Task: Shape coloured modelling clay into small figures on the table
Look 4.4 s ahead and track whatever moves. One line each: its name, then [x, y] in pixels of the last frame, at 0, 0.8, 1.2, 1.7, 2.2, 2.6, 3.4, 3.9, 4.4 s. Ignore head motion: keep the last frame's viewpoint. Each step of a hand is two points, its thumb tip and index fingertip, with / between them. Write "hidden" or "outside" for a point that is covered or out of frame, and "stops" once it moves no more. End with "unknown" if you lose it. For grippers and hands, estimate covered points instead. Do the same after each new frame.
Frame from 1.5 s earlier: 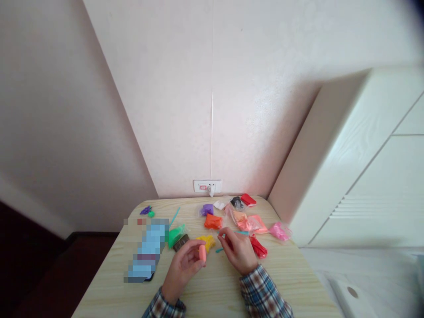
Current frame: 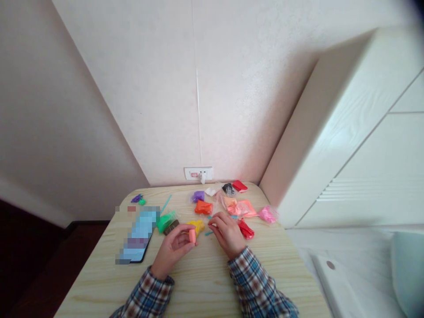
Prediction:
salmon-pink clay cylinder: [192, 237] [190, 234] [189, 235] [189, 236] [187, 235] [181, 216] [179, 178] [165, 180] [167, 179]
tiny piece of yellow clay: hidden hidden hidden hidden hidden hidden [208, 172] [201, 176] [209, 181]
left hand: [193, 243]/[193, 230] [193, 241]/[191, 228] [192, 243]/[191, 229] [192, 244]/[191, 230] [190, 243]/[189, 229] [183, 224]/[182, 207] [178, 176]/[180, 168] [166, 181]/[173, 180] [166, 179]/[177, 180]
right hand: [210, 224]/[208, 226] [211, 237]/[210, 237] [210, 237]/[210, 238] [217, 225]/[220, 226] [217, 224]/[216, 220] [224, 206]/[223, 207] [211, 170]/[208, 171] [200, 178]/[201, 173] [203, 180]/[208, 182]

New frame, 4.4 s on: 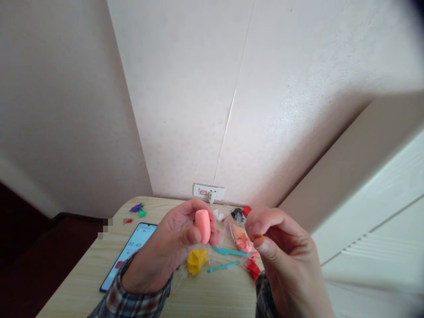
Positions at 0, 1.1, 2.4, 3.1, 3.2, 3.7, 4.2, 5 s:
salmon-pink clay cylinder: [203, 226] [213, 233] [218, 243] [222, 242] [222, 240] [223, 238] [226, 236] [224, 256]
tiny piece of yellow clay: [259, 240] hidden [263, 242] [252, 248] [244, 247] [236, 238] [239, 232] [232, 240]
left hand: [208, 233]/[211, 224] [220, 231]/[226, 229] [225, 251]/[227, 242] [233, 252]/[227, 237] [234, 250]/[226, 234] [233, 246]/[224, 228] [227, 241]/[225, 224] [231, 255]/[230, 225]
right hand: [252, 237]/[255, 239] [275, 235]/[268, 255] [255, 240]/[255, 243] [248, 250]/[246, 251] [243, 248]/[242, 248] [244, 242]/[233, 237] [247, 238]/[239, 236] [247, 245]/[224, 237]

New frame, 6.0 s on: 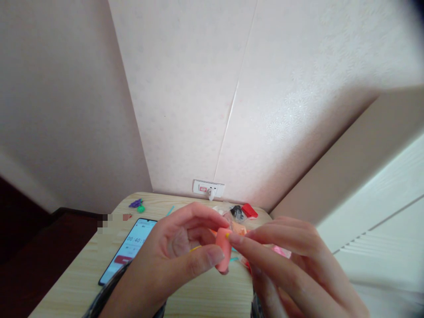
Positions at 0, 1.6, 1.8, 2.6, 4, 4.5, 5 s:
salmon-pink clay cylinder: [223, 250] [223, 255] [223, 256] [225, 254] [224, 263] [224, 263] [230, 245]
tiny piece of yellow clay: [227, 235] [227, 242] [226, 243] [221, 244] [219, 253] [219, 251] [226, 235]
left hand: [232, 251]/[230, 229] [227, 255]/[232, 234] [229, 258]/[232, 237] [226, 248]/[233, 234] [225, 252]/[225, 247] [220, 251]/[224, 228] [216, 239]/[220, 226]
right hand: [255, 253]/[228, 247] [253, 265]/[230, 247] [248, 264]/[227, 251] [228, 272]/[227, 228] [227, 272]/[224, 250] [228, 271]/[223, 245] [234, 257]/[231, 232]

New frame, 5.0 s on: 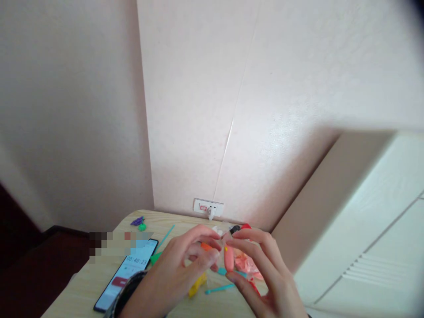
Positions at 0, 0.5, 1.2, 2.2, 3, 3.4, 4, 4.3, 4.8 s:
salmon-pink clay cylinder: [229, 258] outside [203, 313] [202, 312] [202, 314] [199, 312] [202, 313] stops
left hand: [217, 252]/[221, 242] [128, 270]/[146, 261] [186, 253]/[190, 255] [192, 261]/[196, 262] [190, 263]/[195, 265] [190, 263]/[194, 265] [190, 264]/[194, 265] [189, 264]/[194, 265] [200, 317]/[208, 264]
right hand: [232, 270]/[230, 246] outside/[194, 306] outside/[203, 305] outside/[202, 306] outside/[201, 307] outside/[199, 308] outside/[200, 306] outside/[202, 305] outside/[203, 303]

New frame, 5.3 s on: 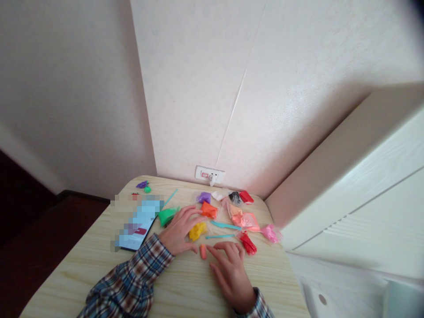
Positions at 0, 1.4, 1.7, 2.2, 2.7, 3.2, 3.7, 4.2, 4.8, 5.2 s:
left hand: [199, 255]/[208, 219] [187, 215]/[195, 214] [185, 214]/[193, 214] [186, 213]/[192, 213] [181, 208]/[186, 207] [183, 211]/[189, 211] [184, 212]/[190, 213] [184, 213]/[192, 215] [185, 215]/[193, 218] [186, 216]/[194, 218]
right hand: [215, 264]/[207, 246] [211, 272]/[199, 253] [213, 272]/[200, 252] [213, 277]/[198, 258] [214, 276]/[197, 258] [215, 274]/[199, 260] [216, 273]/[201, 259] [217, 272]/[201, 255] [215, 269]/[201, 260] [215, 268]/[202, 259]

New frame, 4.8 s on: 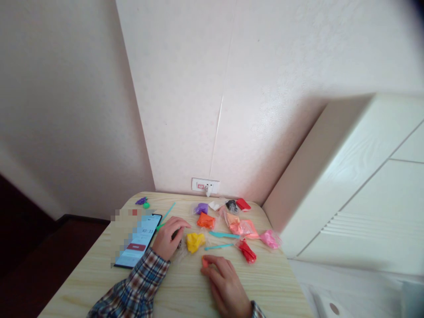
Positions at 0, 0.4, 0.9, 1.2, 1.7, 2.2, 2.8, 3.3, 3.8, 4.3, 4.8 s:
yellow clay in a clear bag: [195, 241] [195, 241] [195, 241] [195, 242] [196, 242] [197, 244] [194, 235] [186, 231] [178, 237] [190, 250] [195, 257]
left hand: [182, 227]/[190, 229] [184, 228]/[192, 230] [190, 236]/[197, 230] [191, 240]/[200, 232] [191, 238]/[199, 231] [200, 255]/[203, 235] [194, 239]/[199, 228] [186, 233]/[189, 227] [175, 241]/[181, 232] [189, 255]/[195, 244] [192, 259]/[197, 255]
right hand: [214, 280]/[200, 272] [214, 280]/[200, 270] [215, 281]/[199, 271] [215, 282]/[199, 272] [216, 284]/[200, 276] [216, 284]/[201, 277] [217, 278]/[202, 271] [227, 266]/[215, 259] [223, 265]/[214, 258] [207, 254]/[201, 247] [203, 259]/[201, 265]

